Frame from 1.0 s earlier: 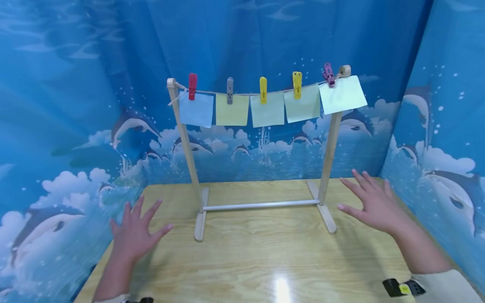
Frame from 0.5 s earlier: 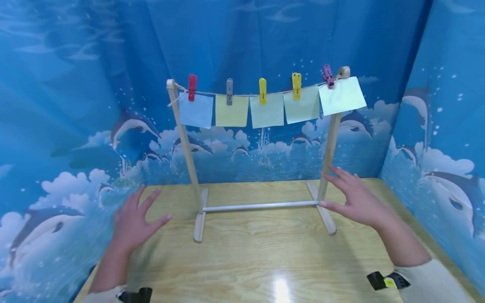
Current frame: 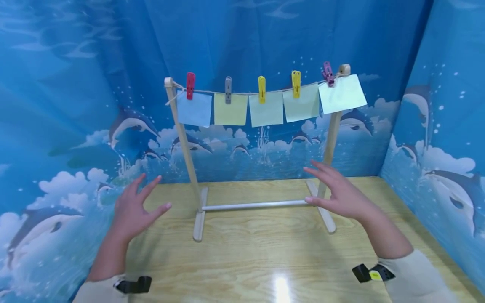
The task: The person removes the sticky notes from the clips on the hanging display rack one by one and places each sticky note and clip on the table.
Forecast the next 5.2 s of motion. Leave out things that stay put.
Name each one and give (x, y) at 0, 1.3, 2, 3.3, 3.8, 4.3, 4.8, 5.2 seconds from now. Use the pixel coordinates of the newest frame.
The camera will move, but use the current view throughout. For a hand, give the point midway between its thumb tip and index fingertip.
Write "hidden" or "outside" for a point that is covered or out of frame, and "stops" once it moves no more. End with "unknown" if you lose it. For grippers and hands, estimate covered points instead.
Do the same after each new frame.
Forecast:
right hand: (304, 184) (260, 171) (244, 162) (225, 143) (216, 140) (212, 132) (211, 131) (208, 129)

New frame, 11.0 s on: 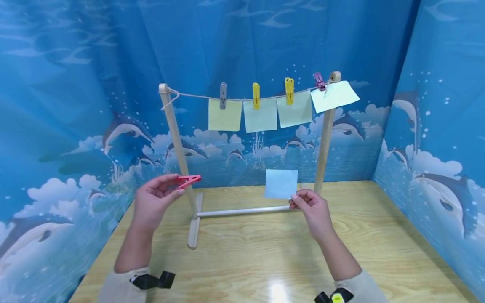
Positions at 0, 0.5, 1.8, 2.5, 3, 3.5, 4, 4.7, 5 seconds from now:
red clothespin: (189, 180) (188, 191) (169, 216) (162, 217) (160, 221) (166, 222) (173, 218) (178, 220) (180, 220)
blue sticky note: (281, 184) (296, 189) (336, 202) (353, 202) (354, 203) (351, 205) (345, 204) (343, 211) (343, 214)
left hand: (180, 181) (178, 191) (162, 218) (157, 220) (156, 225) (162, 226) (169, 222) (173, 226) (174, 226)
right hand: (292, 197) (305, 203) (347, 213) (364, 213) (365, 213) (362, 215) (359, 215) (359, 219) (360, 220)

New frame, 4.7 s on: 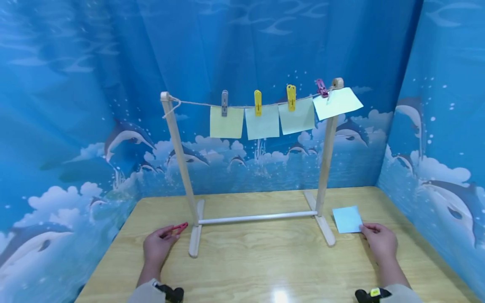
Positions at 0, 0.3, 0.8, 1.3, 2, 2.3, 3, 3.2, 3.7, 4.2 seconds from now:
blue sticky note: (348, 220) (348, 222) (349, 223) (346, 231) stops
left hand: (174, 233) (175, 233) (174, 232) (168, 230) (169, 208) (170, 198) (177, 180) (178, 176) (186, 162) (196, 150)
right hand: (364, 226) (365, 227) (366, 224) (359, 222) (330, 214) (322, 207) (308, 192) (303, 189) (291, 182) (280, 172)

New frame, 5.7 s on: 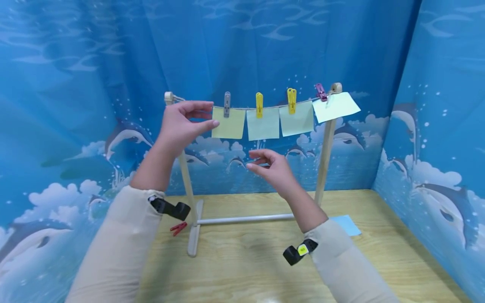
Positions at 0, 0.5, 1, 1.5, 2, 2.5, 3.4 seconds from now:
yellow sticky note: (228, 123) (228, 123) (228, 123) (227, 128) (228, 126) (229, 127) (229, 137)
left hand: (215, 111) (216, 99) (226, 97) (231, 98) (230, 98) (228, 102) (217, 93)
right hand: (247, 158) (243, 151) (242, 146) (237, 139) (236, 141) (236, 141) (239, 152)

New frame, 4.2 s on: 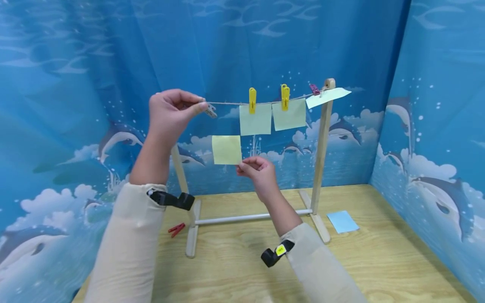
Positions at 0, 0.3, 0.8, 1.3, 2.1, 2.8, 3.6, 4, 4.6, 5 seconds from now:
gray clothespin: (209, 109) (205, 117) (201, 137) (198, 149) (193, 170) (184, 191) (166, 224) (162, 237) (153, 243) (153, 241)
yellow sticky note: (227, 150) (230, 156) (243, 162) (251, 167) (272, 179) (291, 189) (335, 205) (361, 217) (382, 218) (380, 218)
left hand: (203, 98) (198, 109) (195, 132) (194, 145) (187, 165) (178, 188) (162, 224) (157, 237) (148, 243) (147, 245)
right hand: (239, 163) (245, 167) (256, 173) (265, 178) (285, 188) (304, 199) (347, 218) (372, 229) (393, 232) (395, 229)

